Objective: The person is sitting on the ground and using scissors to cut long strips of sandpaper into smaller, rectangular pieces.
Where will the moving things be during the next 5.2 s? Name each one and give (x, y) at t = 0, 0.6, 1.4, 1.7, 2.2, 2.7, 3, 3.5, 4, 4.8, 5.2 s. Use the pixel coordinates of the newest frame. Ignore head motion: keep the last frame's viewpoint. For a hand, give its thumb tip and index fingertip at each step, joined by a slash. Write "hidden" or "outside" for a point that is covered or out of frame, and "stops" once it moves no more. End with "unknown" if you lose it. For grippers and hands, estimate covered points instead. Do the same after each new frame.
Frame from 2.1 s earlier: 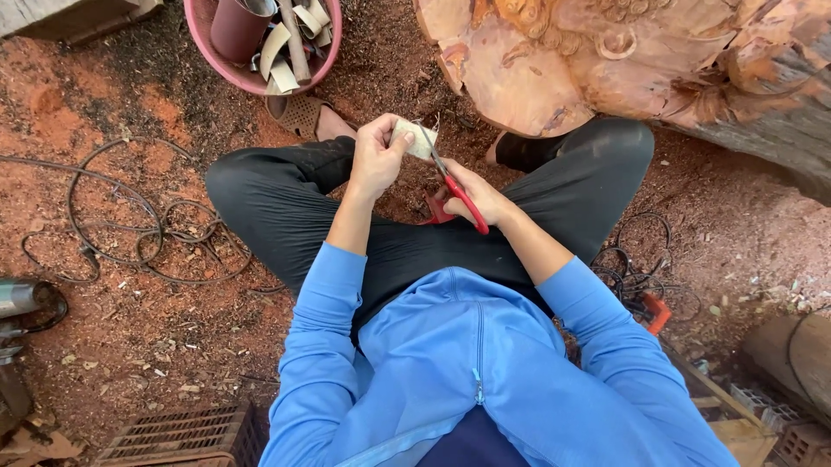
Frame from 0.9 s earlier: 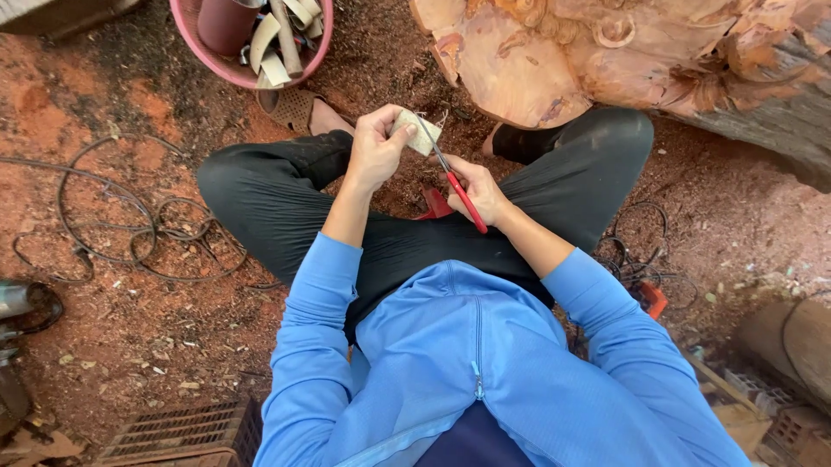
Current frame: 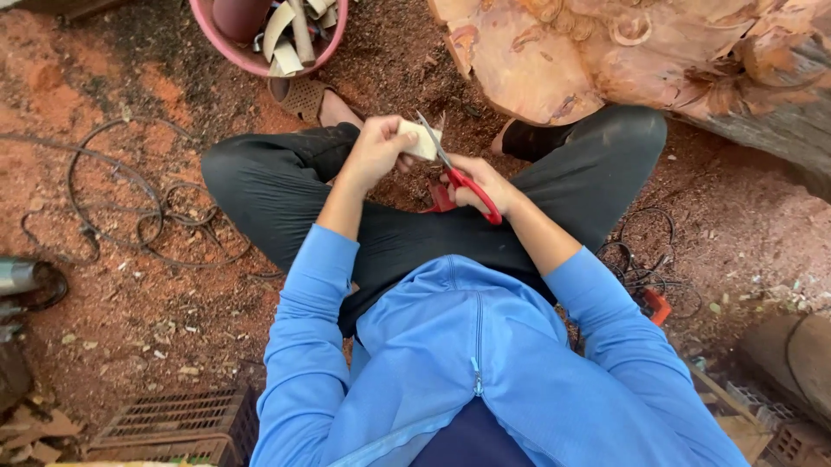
red-handled scissors: (452, 173) (454, 178) (454, 170) (450, 163) (447, 164) (453, 168) (450, 165) (456, 161) (489, 137) (450, 158) (444, 154)
cream sandpaper strip: (419, 140) (419, 153) (435, 150) (431, 153) (423, 151) (438, 152) (429, 151) (418, 140) (446, 150) (399, 92) (421, 98)
left hand: (415, 135)/(417, 134) (415, 153)/(423, 149) (424, 135)/(437, 153) (424, 138)/(430, 156) (418, 139)/(417, 160) (431, 140)/(439, 156) (427, 134)/(428, 155) (411, 130)/(415, 149) (437, 144)/(448, 142) (395, 106)/(399, 106) (416, 110)/(418, 116)
right hand: (457, 197)/(432, 154) (447, 209)/(427, 178) (451, 195)/(434, 161) (459, 189)/(439, 144) (454, 189)/(435, 145) (456, 194)/(438, 153) (454, 190)/(436, 151) (459, 182)/(445, 147) (460, 151)/(481, 108) (439, 180)/(433, 138) (429, 179)/(422, 131)

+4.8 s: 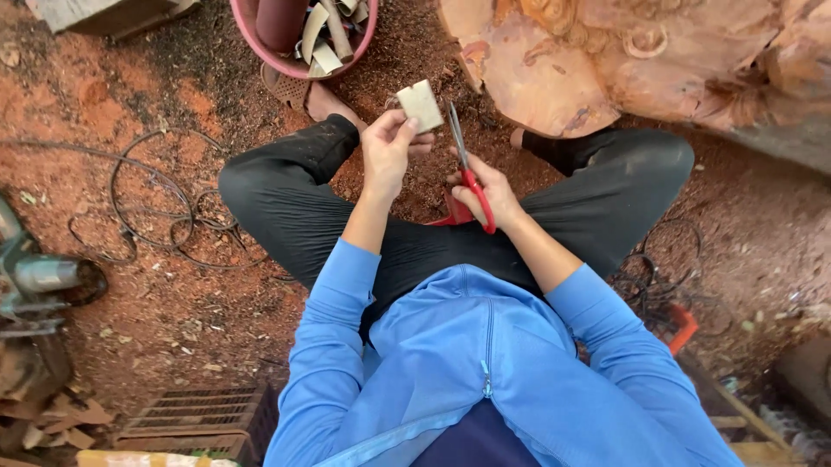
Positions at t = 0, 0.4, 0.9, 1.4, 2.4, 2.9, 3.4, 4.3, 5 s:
red-handled scissors: (467, 173) (462, 168) (466, 173) (462, 173) (464, 176) (484, 135) (497, 132) (593, 113) (535, 141)
cream sandpaper strip: (419, 106) (445, 111) (454, 120) (447, 132) (442, 143) (423, 138) (440, 140) (508, 112) (522, 44)
left hand: (414, 120)/(419, 119) (436, 124)/(437, 129) (445, 131)/(447, 137) (439, 130)/(442, 144) (440, 139)/(445, 152) (442, 135)/(433, 148) (463, 151)/(457, 117) (507, 131)/(507, 102) (363, 66)/(361, 59)
right hand: (455, 193)/(451, 152) (446, 193)/(441, 144) (459, 198)/(446, 156) (454, 203)/(436, 164) (464, 200)/(450, 180) (450, 157)/(470, 113) (474, 148)/(487, 101) (535, 124)/(590, 82) (514, 152)/(519, 142)

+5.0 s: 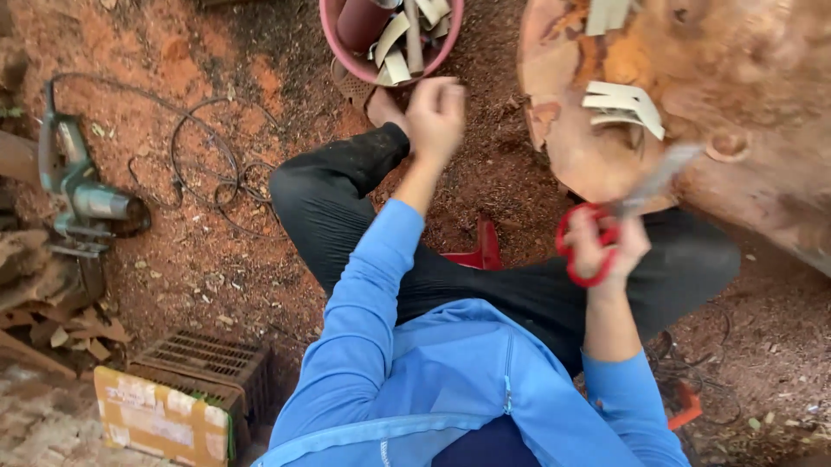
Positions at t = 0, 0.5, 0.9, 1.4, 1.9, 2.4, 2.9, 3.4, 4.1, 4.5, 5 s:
red-handled scissors: (610, 215) (474, 191) (492, 184) (580, 164) (565, 187) (521, 201) (516, 187) (511, 187) (508, 195) (531, 193) (555, 221)
taped bundle of sandpaper strips: hidden hidden (384, 57) (500, 142) (517, 194) (414, 83) (371, 38) hidden hidden hidden hidden
curved cream and tan sandpaper strip: (390, 36) (390, 36) (390, 36) (390, 36) (390, 36) (390, 36) (390, 36) (406, 41) (391, 35) (434, 80) (498, 232)
left hand: (455, 91)/(454, 82) (382, 60)/(374, 56) (376, 50)/(373, 59) (483, 153)/(488, 152) (504, 205)/(511, 195) (409, 95)/(410, 91) (365, 56)/(360, 54) (393, 57)/(388, 47) (380, 52)/(377, 48) (425, 104)/(430, 100) (495, 248)/(503, 240)
right hand: (585, 218)/(593, 211) (466, 202)/(464, 173) (478, 192)/(482, 164) (545, 160)/(555, 153) (540, 188)/(560, 166) (499, 210)/(506, 190) (498, 197)/(505, 172) (494, 196)/(501, 175) (491, 205)/(497, 184) (510, 197)/(527, 168) (520, 235)/(545, 202)

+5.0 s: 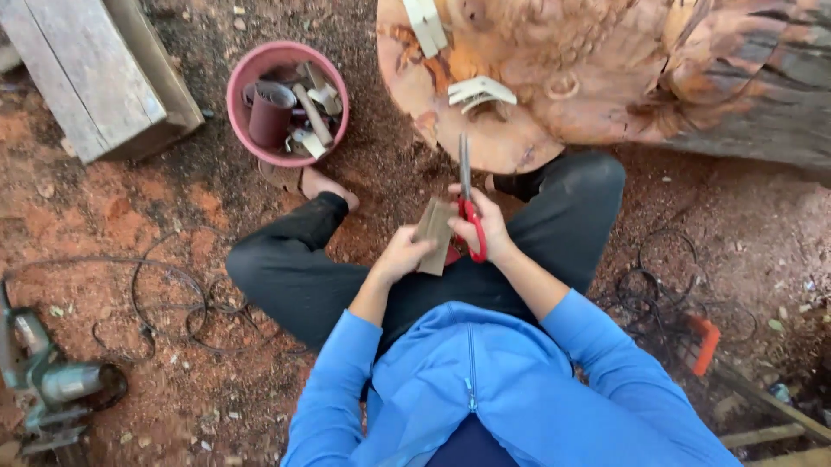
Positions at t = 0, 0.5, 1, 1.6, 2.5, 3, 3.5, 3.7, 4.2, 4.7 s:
red-handled scissors: (467, 202) (471, 205) (478, 190) (468, 196) (480, 186) (479, 187) (477, 187) (478, 188) (482, 178) (471, 185)
curved cream and tan sandpaper strip: (434, 236) (434, 236) (438, 213) (431, 212) (432, 204) (429, 199) (430, 198) (433, 198) (440, 196) (458, 211)
left hand: (435, 247)/(439, 239) (435, 222)/(445, 234) (441, 232)/(427, 206) (440, 229)/(420, 196) (406, 216)/(404, 200) (403, 214)/(401, 200) (406, 213)/(403, 201) (407, 214)/(404, 202) (404, 229)/(408, 221) (434, 233)/(440, 230)
right hand: (448, 226)/(451, 191) (451, 224)/(459, 189) (461, 218)/(461, 180) (455, 217)/(448, 182) (461, 205)/(462, 175) (455, 203)/(460, 175) (458, 199)/(460, 179) (456, 200)/(458, 180) (463, 192)/(464, 174) (459, 204)/(454, 185)

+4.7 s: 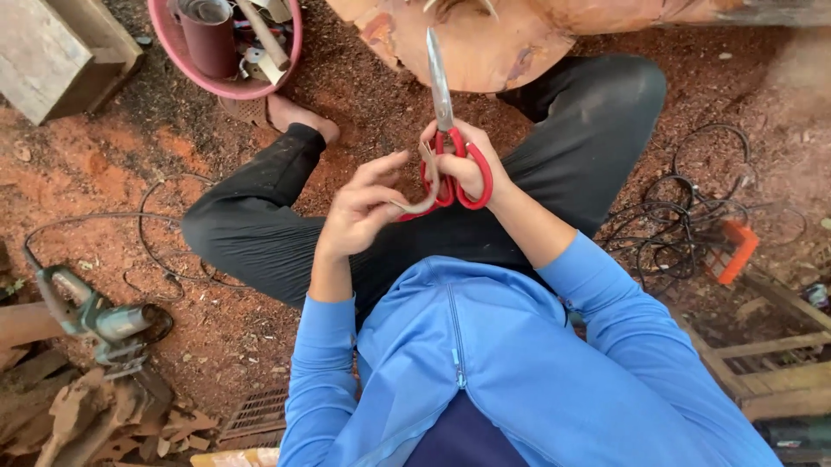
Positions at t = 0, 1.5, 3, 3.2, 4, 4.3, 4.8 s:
red-handled scissors: (447, 132) (433, 172) (411, 176) (405, 183) (412, 198) stops
curved cream and tan sandpaper strip: (427, 185) (405, 188) (328, 167) (337, 167) (362, 170) stops
left hand: (403, 207)/(409, 203) (394, 194)/(390, 187) (326, 164)/(327, 161) (336, 165)/(331, 162) (358, 170)/(358, 165) stops
right hand: (433, 159)/(425, 133) (413, 193)/(404, 161) (402, 202)/(388, 164) (410, 211)/(381, 170) (421, 217)/(390, 185) (417, 221)/(395, 179) (423, 216)/(396, 176)

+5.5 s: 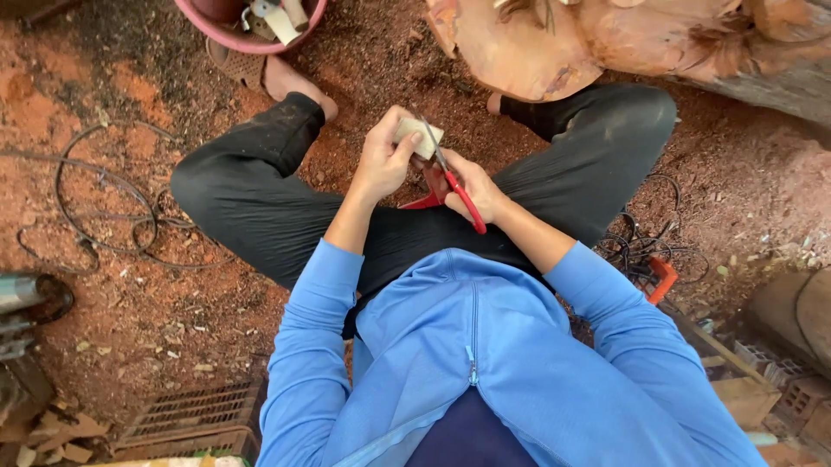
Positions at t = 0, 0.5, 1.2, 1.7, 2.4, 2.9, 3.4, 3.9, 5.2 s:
red-handled scissors: (448, 175) (447, 173) (452, 176) (438, 164) (434, 168) (454, 136) (459, 132) (437, 156) (443, 167)
curved cream and tan sandpaper strip: (419, 136) (412, 143) (424, 148) (416, 149) (374, 136) (431, 156) (407, 136) (383, 88) (423, 118)
left hand: (416, 130)/(419, 129) (410, 132)/(411, 141) (414, 136)/(424, 146) (409, 134)/(410, 154) (365, 120)/(371, 149) (418, 151)/(425, 162) (398, 142)/(400, 147) (377, 100)/(378, 108) (412, 120)/(417, 133)
right hand: (448, 202)/(429, 153) (451, 196)/(429, 153) (448, 199)/(433, 149) (449, 192)/(426, 141) (445, 187)/(425, 143) (440, 157)/(446, 109) (440, 152)/(445, 111) (427, 181)/(421, 134) (425, 189)/(417, 158)

